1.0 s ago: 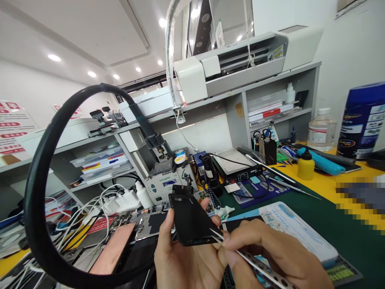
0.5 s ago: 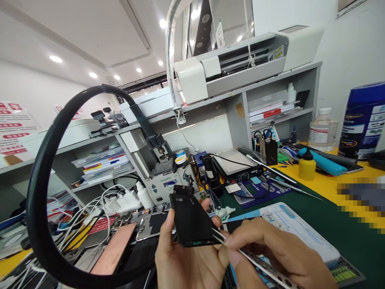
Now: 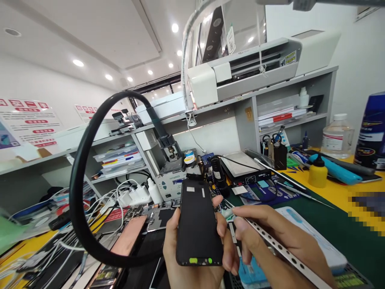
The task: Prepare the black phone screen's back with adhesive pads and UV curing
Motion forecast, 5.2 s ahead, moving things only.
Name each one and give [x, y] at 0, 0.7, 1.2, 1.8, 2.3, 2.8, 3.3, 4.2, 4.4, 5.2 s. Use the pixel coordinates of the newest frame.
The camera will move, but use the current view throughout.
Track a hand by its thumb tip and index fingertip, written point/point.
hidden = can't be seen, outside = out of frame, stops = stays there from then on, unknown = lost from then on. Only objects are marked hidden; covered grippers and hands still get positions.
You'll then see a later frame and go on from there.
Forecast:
black phone screen: [198, 223] [191, 218] [193, 219] [191, 220] [197, 216] [202, 193] [203, 191] [225, 221] [228, 242] [189, 191]
metal tweezers: hidden [245, 274] [239, 272] [239, 272] [242, 267] [287, 232] [287, 236] [290, 192] [285, 195] [250, 176]
left hand: [183, 207]/[219, 197] [175, 207]/[213, 196] [176, 207]/[211, 200] [176, 207]/[208, 200] [183, 205]/[209, 199] [204, 206]/[208, 214] [201, 206]/[206, 216] [171, 184]/[182, 181] [215, 202]/[240, 215] [184, 180]/[200, 174]

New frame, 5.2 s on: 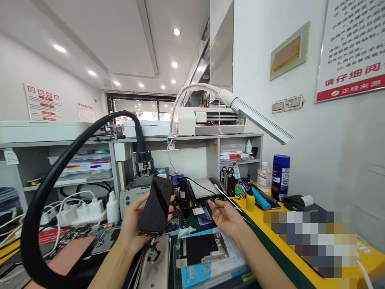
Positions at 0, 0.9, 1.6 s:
left hand: [155, 195]/[169, 191] [142, 196]/[159, 189] [151, 192]/[170, 201]
right hand: [214, 195]/[211, 196] [174, 220]/[175, 227] [165, 227]/[168, 236]

